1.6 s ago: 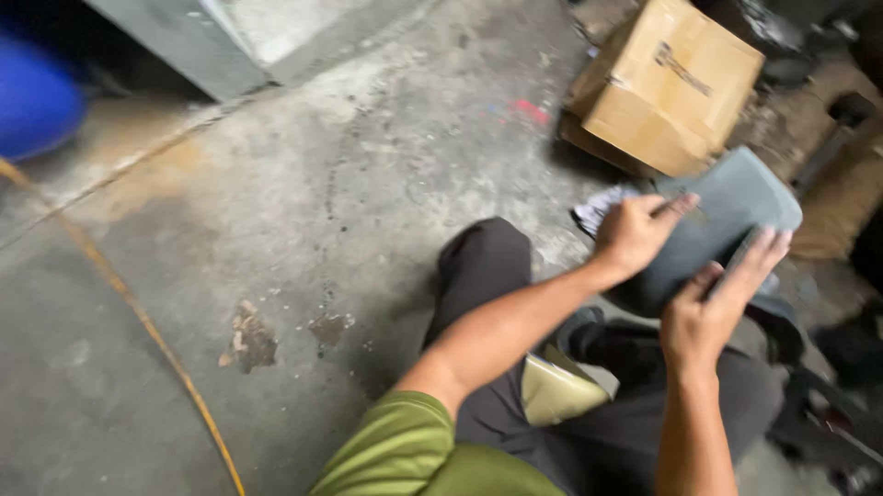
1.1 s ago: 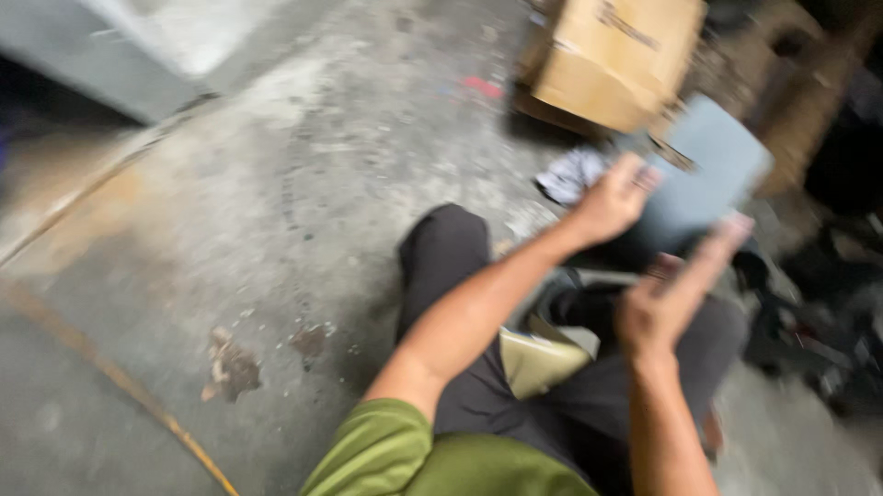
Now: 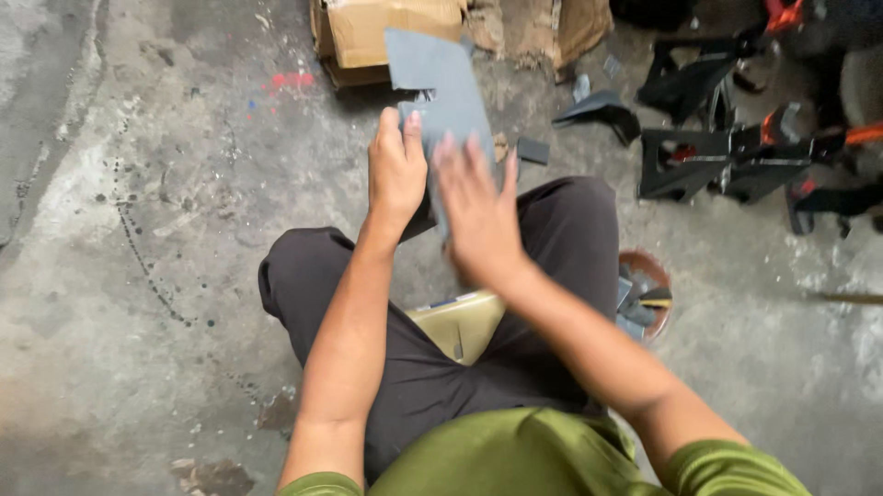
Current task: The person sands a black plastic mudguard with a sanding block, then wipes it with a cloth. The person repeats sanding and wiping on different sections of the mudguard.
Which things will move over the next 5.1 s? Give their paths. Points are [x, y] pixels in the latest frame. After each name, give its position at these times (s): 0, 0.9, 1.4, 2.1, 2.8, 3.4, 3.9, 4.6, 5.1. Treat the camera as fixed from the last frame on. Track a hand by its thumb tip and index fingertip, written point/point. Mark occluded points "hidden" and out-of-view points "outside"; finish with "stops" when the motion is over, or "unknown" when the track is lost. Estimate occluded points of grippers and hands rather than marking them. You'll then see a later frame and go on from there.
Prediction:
black plastic mudguard: [444, 117] [440, 98] [402, 103] [416, 87] [297, 121] [243, 125] [314, 77] [367, 58] [415, 63]
gray sanding block: [453, 193] [454, 193] [453, 139] [438, 123] [408, 200] stops
light gray cloth: [431, 120] [431, 120] [431, 120] [431, 120] [431, 120] [481, 83] [650, 51] [396, 177] [396, 142]
left hand: [412, 115]/[407, 124] [400, 116]/[402, 114] [370, 117]/[388, 104] [402, 119]/[390, 87] [282, 138]/[302, 132] [292, 174]/[277, 155] [244, 94]/[337, 79] [339, 82]/[338, 57] [414, 87]/[378, 34]
right hand: [461, 208]/[448, 141] [457, 223]/[437, 168] [444, 177]/[441, 131] [423, 150]/[433, 106] [415, 134]/[451, 107] [505, 73]/[504, 60] [705, 78]/[672, 38] [367, 193]/[384, 177] [364, 138]/[388, 140]

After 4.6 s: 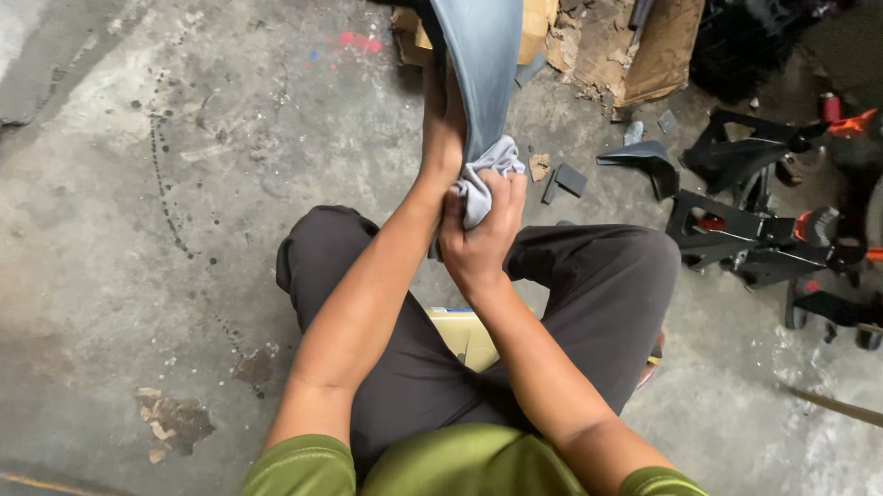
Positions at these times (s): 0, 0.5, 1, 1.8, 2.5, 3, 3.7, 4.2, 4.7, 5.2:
black plastic mudguard: [483, 48] [533, 69] [530, 116] [413, 83] [514, 161] [546, 197] [502, 147] [451, 77] [427, 123] [459, 93]
light gray cloth: [488, 176] [522, 148] [594, 60] [490, 200] [600, 178] [623, 98] [622, 200] [487, 183] [514, 158] [522, 77]
left hand: [453, 65]/[450, 37] [526, 92]/[505, 29] [499, 96]/[522, 71] [375, 88]/[432, 55] [506, 149]/[495, 79] [548, 186]/[535, 186] [462, 94]/[516, 119] [426, 90]/[469, 109] [362, 80]/[393, 46] [428, 97]/[447, 112]
right hand: [452, 183]/[475, 173] [486, 133]/[505, 141] [625, 4]/outside [478, 198]/[504, 160] [596, 214]/[590, 168] [635, 101]/[640, 79] [574, 260]/[599, 232] [488, 198]/[514, 135] [487, 199]/[516, 169] [509, 88]/[522, 69]

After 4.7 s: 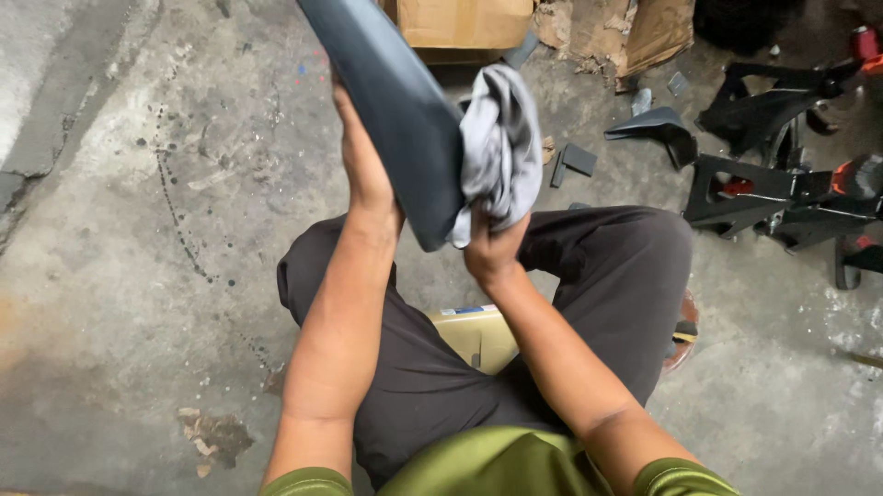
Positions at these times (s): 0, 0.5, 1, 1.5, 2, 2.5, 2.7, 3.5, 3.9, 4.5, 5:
black plastic mudguard: [407, 124] [436, 89] [455, 137] [432, 80] [392, 63] [394, 114] [351, 89] [371, 84] [403, 120] [484, 125] [532, 175]
light gray cloth: [499, 149] [492, 65] [488, 76] [497, 121] [464, 108] [510, 162] [473, 117] [467, 140] [527, 128] [609, 28] [537, 71]
left hand: [334, 91]/[362, 51] [403, 98]/[429, 110] [422, 96]/[440, 78] [428, 108]/[433, 99] [393, 109]/[413, 94] [398, 126]/[414, 108] [389, 127]/[401, 106] [397, 125]/[398, 96] [406, 127]/[403, 96] [402, 110]/[362, 28] [542, 170]/[530, 125]
right hand: [475, 195]/[502, 160] [477, 79]/[490, 56] [493, 33]/[502, 25] [473, 163]/[488, 98] [436, 197]/[449, 141] [465, 207]/[490, 175] [451, 206]/[504, 135] [457, 205]/[484, 150] [549, 132]/[537, 108] [635, 26]/outside [557, 36]/[549, 32]

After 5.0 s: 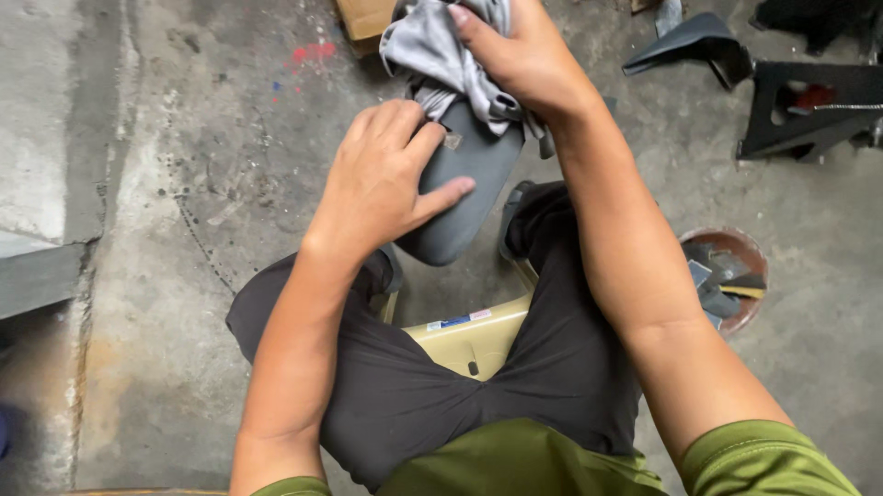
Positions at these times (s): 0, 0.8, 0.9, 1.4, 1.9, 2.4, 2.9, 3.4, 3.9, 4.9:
black plastic mudguard: [462, 186] [427, 169] [424, 166] [443, 201] [412, 255] [403, 167] [312, 122] [417, 139] [418, 120] [433, 50]
light gray cloth: [448, 58] outside outside outside [603, 110] [375, 121] outside [481, 184] [509, 130] [421, 134]
left hand: [465, 183]/[435, 137] [406, 129]/[387, 146] [407, 130]/[388, 146] [454, 183]/[429, 187] [408, 226]/[389, 237] [349, 133]/[349, 176] [251, 88]/[279, 137] [370, 102]/[368, 140] [409, 178]/[402, 139] [446, 153]/[454, 106]
right hand: [455, 12]/[453, 4] outside outside outside outside [420, 152]/[418, 103] outside [423, 147]/[425, 119] [472, 103]/[454, 95] [446, 180]/[442, 130]

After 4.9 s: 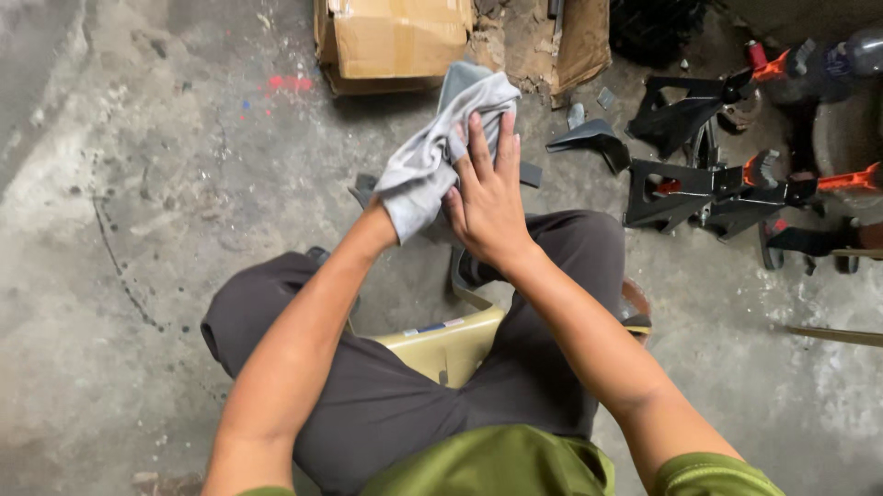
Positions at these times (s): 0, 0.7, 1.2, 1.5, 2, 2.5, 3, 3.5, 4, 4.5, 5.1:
black plastic mudguard: [462, 90] [471, 183] [467, 167] [458, 204] [405, 188] [439, 177] [436, 146] [422, 122] [446, 166] [451, 169] [436, 164]
light gray cloth: [439, 152] [461, 195] [581, 82] [457, 110] [404, 115] [441, 70] [451, 58] [458, 76] [479, 69] [488, 64] [427, 99]
left hand: [458, 169]/[468, 135] [471, 227]/[474, 194] [442, 177]/[455, 163] [442, 175]/[447, 161] [402, 156]/[404, 143] [425, 147]/[426, 120] [412, 157]/[413, 127] [402, 140]/[393, 107] [405, 184]/[413, 149] [436, 177]/[433, 156] [426, 138]/[429, 123]
right hand: [451, 193]/[458, 150] [490, 88]/[504, 109] [783, 3]/outside [449, 153]/[461, 111] [410, 129]/[423, 103] [435, 78]/[442, 88] [445, 73]/[453, 78] [468, 63]/[474, 82] [459, 59]/[475, 82] [522, 33]/[493, 65] [448, 93]/[444, 67]

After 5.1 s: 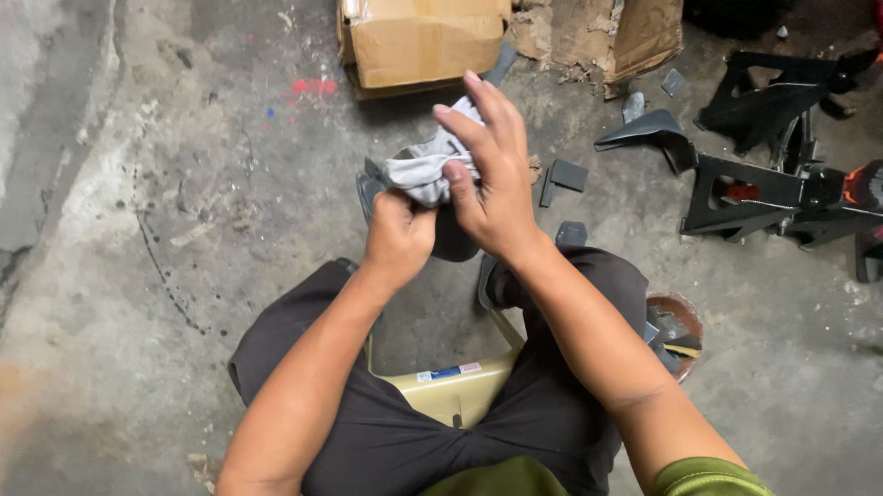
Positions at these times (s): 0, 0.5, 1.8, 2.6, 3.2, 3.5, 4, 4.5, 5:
black plastic mudguard: [448, 220] [437, 216] [450, 129] [466, 121] [456, 118] [424, 114] [454, 191] [421, 154] [407, 144]
light gray cloth: [432, 163] [423, 151] [477, 132] [515, 115] [512, 89] [467, 130] [480, 124] [448, 142] [439, 122]
left hand: [437, 192]/[441, 174] [422, 192]/[421, 171] [443, 161]/[435, 141] [462, 155]/[449, 137] [441, 128]/[437, 106] [410, 116]/[411, 105] [435, 166]/[423, 143] [406, 136]/[403, 138] [398, 135]/[401, 129]
right hand: [456, 156]/[453, 124] [467, 128]/[461, 107] [487, 112]/[516, 65] [535, 103]/[532, 82] [512, 91]/[518, 82] [465, 127]/[482, 102] [461, 106]/[471, 108] [429, 158]/[443, 132] [445, 153]/[447, 107]

